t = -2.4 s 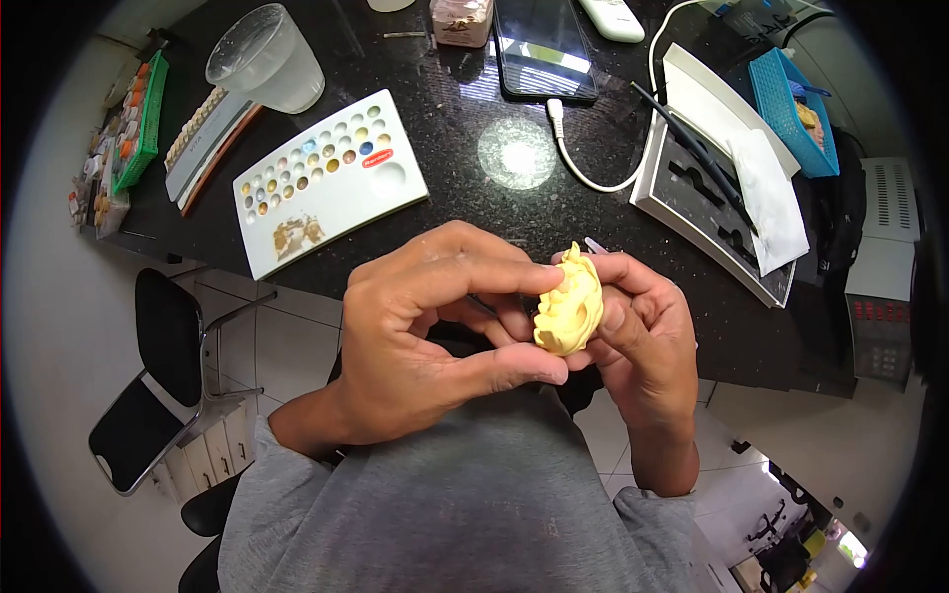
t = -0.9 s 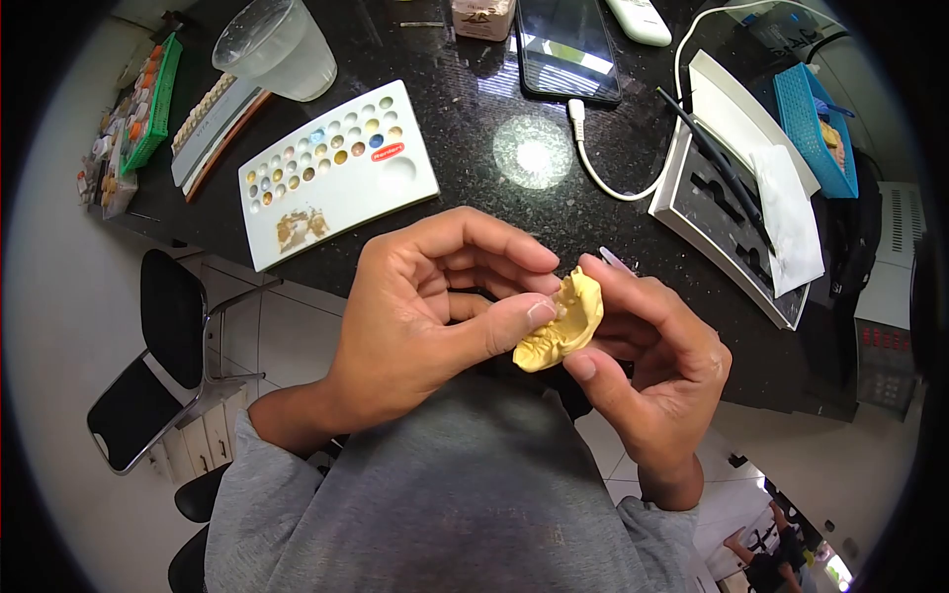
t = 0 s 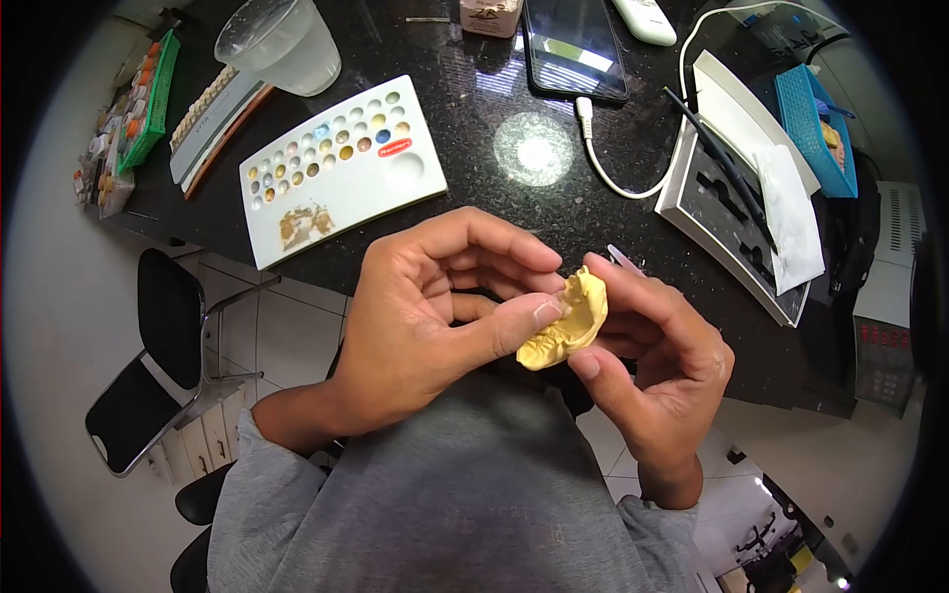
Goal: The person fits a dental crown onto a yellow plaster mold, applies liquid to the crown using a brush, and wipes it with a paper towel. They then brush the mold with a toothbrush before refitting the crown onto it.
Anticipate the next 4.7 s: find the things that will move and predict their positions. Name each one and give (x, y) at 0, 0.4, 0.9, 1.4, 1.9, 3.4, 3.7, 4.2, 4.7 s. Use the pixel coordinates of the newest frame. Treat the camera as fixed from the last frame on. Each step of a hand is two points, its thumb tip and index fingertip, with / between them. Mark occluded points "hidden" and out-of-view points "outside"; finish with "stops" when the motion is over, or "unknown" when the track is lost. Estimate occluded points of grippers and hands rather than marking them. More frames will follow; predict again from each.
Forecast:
yellow plaster dental mold: (572, 320) (566, 331) (575, 348) (587, 358) (579, 369) (554, 368) (559, 364) (557, 361) (553, 351)
small ivory dental crown: hidden (565, 300) (578, 313) (581, 314) (573, 319) (557, 339) (561, 338) (560, 338) (558, 327)
left hand: (549, 308)/(550, 261) (543, 299)/(542, 287) (563, 314)/(549, 319) (568, 308)/(565, 322) (557, 305)/(550, 340) (543, 350)/(557, 320) (545, 347)/(558, 319) (548, 348)/(554, 317) (539, 327)/(541, 316)
right hand: (573, 349)/(602, 255) (574, 354)/(601, 259) (585, 362)/(604, 271) (607, 353)/(599, 274) (612, 337)/(585, 285) (560, 400)/(588, 287) (564, 393)/(590, 287) (563, 392)/(590, 287) (568, 367)/(588, 276)

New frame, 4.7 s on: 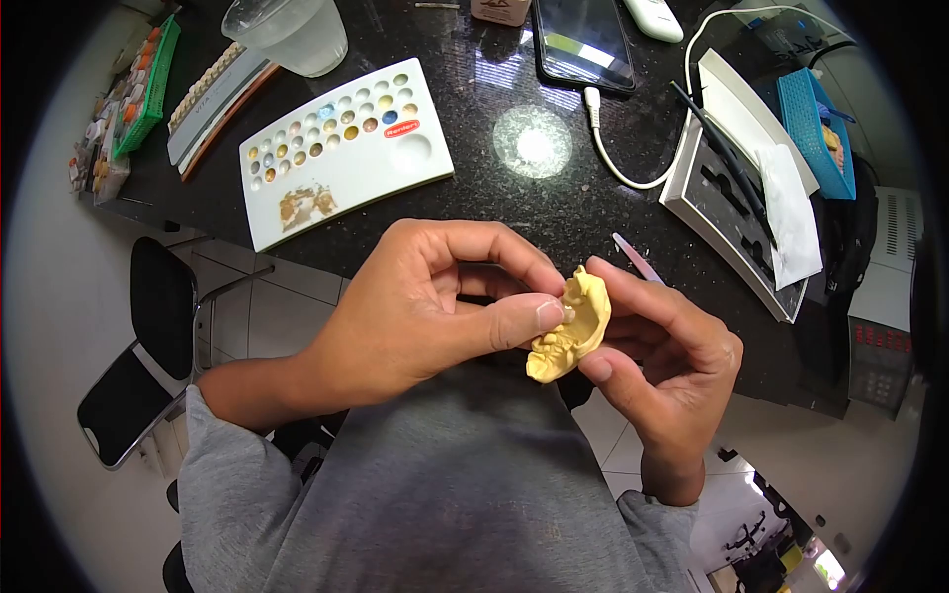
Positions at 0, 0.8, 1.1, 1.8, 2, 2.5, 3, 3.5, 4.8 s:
yellow plaster dental mold: (577, 326) (597, 312) (652, 268) (625, 213) (621, 216) (632, 220) stops
small ivory dental crown: (568, 311) (548, 285) (531, 264) (550, 248) (564, 266) (591, 284) (578, 271) (525, 240) (456, 303)
left hand: (550, 311)/(550, 300) (533, 288)/(544, 276) (516, 259)/(532, 253) (525, 243)/(552, 231) (554, 276)/(545, 236) (557, 293)/(564, 280) (556, 273)/(562, 246) (506, 252)/(514, 219) (449, 310)/(443, 283)
right hand: (577, 352)/(600, 259) (604, 340)/(628, 243) (662, 282)/(672, 218) (642, 239)/(642, 180) (641, 249)/(644, 190) (638, 250)/(651, 194) (646, 255)/(665, 203) (767, 203)/(763, 166) unknown

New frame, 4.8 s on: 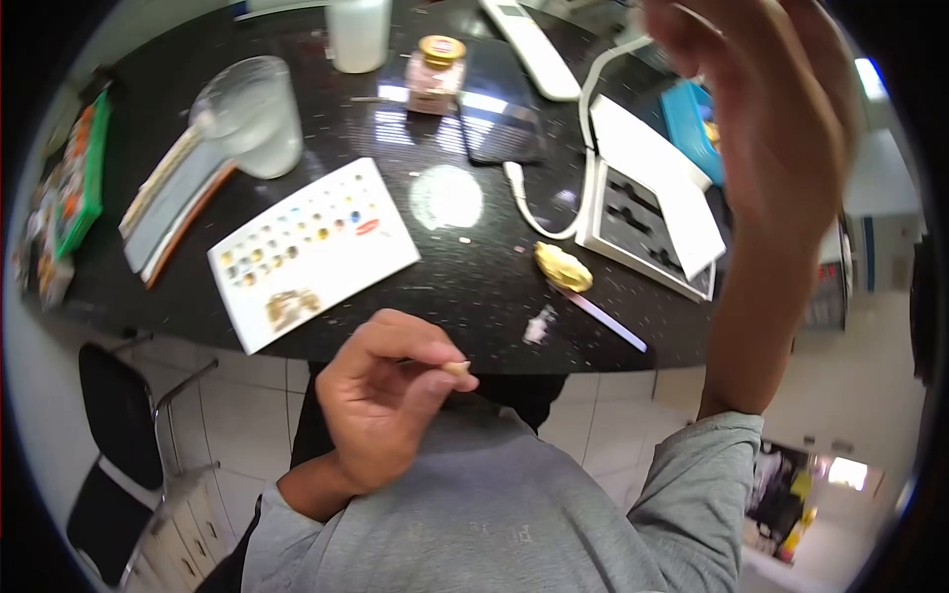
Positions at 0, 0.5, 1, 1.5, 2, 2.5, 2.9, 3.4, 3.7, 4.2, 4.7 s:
small ivory dental crown: (457, 368) (538, 325) (547, 317) (521, 333) (522, 330) (525, 332) (527, 333) (526, 334) (528, 335) (522, 334) (513, 347)
thin black brush: hidden (732, 309) (685, 367) (614, 388) (578, 391) (576, 390) (578, 389) (577, 389) (577, 391) (580, 391) (614, 384)
left hand: (452, 374)/(445, 355) (535, 327)/(537, 304) (539, 323)/(538, 299) (505, 342)/(510, 316) (511, 347)/(503, 319) (523, 342)/(516, 321) (525, 342)/(518, 324) (527, 343)/(519, 324) (524, 342)/(517, 323) (521, 343)/(510, 323) (495, 357)/(503, 331)
right hand: outside (718, 287)/(721, 282) (677, 358)/(678, 331) (578, 372)/(609, 352) (535, 374)/(569, 361) (528, 377)/(568, 361) (532, 378)/(571, 361) (532, 381)/(570, 368) (528, 385)/(568, 364) (531, 386)/(572, 365) (575, 366)/(592, 347)

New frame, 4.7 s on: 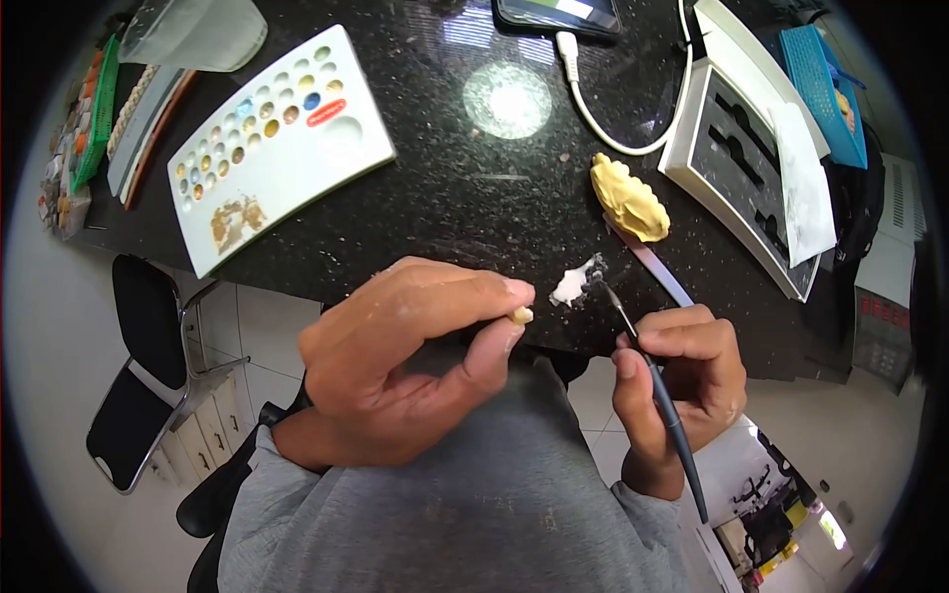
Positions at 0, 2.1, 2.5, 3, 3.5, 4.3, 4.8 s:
small ivory dental crown: (522, 314) (539, 318) stops
thin black brush: (663, 400) (626, 393) (627, 393) (629, 393) (629, 395) (642, 395) (620, 402)
left hand: (494, 320)/(507, 287) (513, 321)/(522, 293) stops
right hand: (617, 351)/(649, 334) (580, 379)/(618, 353) (575, 380)/(617, 353) (575, 384)/(617, 358) (574, 385)/(617, 358) (585, 387)/(631, 361) (568, 391)/(612, 370)

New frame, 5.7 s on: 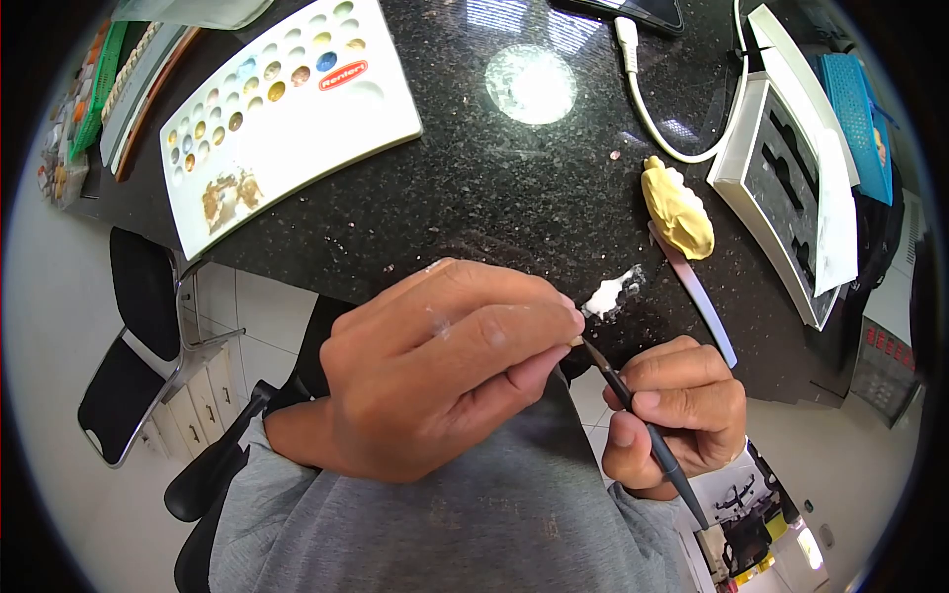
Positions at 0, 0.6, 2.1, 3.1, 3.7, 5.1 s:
small ivory dental crown: (575, 341) (573, 330) (489, 313) (473, 321) stops
thin black brush: (648, 428) (676, 417) (596, 465) (567, 457) (564, 459) (554, 458)
left hand: (538, 340)/(565, 313) (533, 330)/(558, 305) (465, 326)/(459, 282) (447, 338)/(442, 293) (448, 336)/(443, 295) (437, 334)/(445, 292)
right hand: (591, 410)/(642, 393) (629, 395)/(678, 383) (525, 436)/(605, 419) (481, 421)/(551, 416) (482, 432)/(561, 423) (470, 430)/(546, 425)

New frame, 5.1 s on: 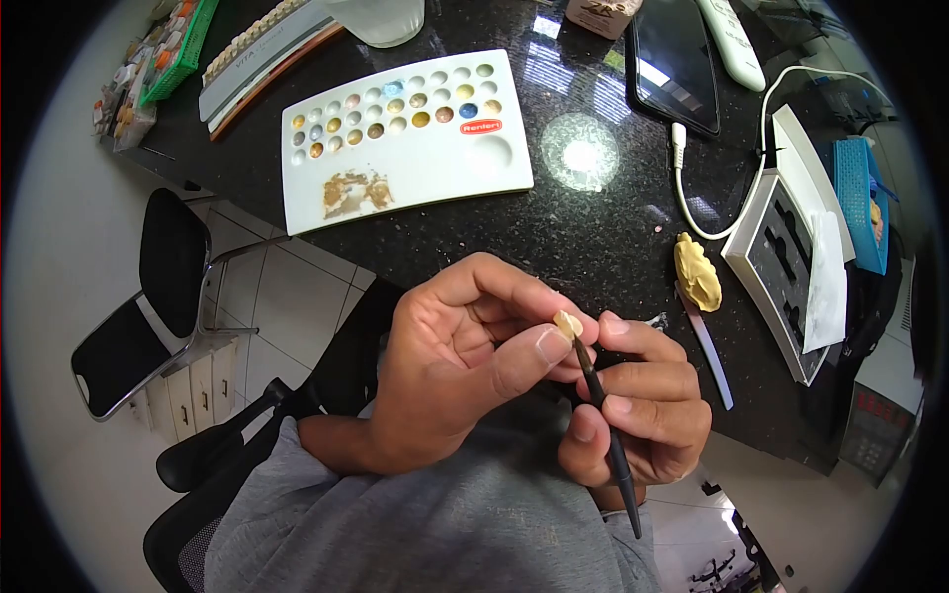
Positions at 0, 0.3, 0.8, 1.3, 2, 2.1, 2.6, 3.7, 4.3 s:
small ivory dental crown: (568, 325) (570, 325) (566, 328) (567, 330) (574, 335) (575, 337) hidden (575, 337) (734, 364)
thin black brush: (611, 430) (617, 429) (624, 431) (610, 430) (614, 432) (618, 437) (616, 436) (611, 441) (835, 346)
left hand: (544, 330)/(550, 303) (547, 330)/(551, 301) (554, 332)/(550, 304) (561, 354)/(550, 311) (564, 347)/(547, 314) (565, 347)/(547, 313) unknown
right hand: (545, 411)/(611, 400) (551, 413)/(619, 396) (556, 425)/(628, 406) (546, 413)/(616, 401) (550, 414)/(618, 402) (553, 417)/(622, 404) (552, 417)/(618, 410) (554, 432)/(619, 425) (852, 294)/(864, 284)

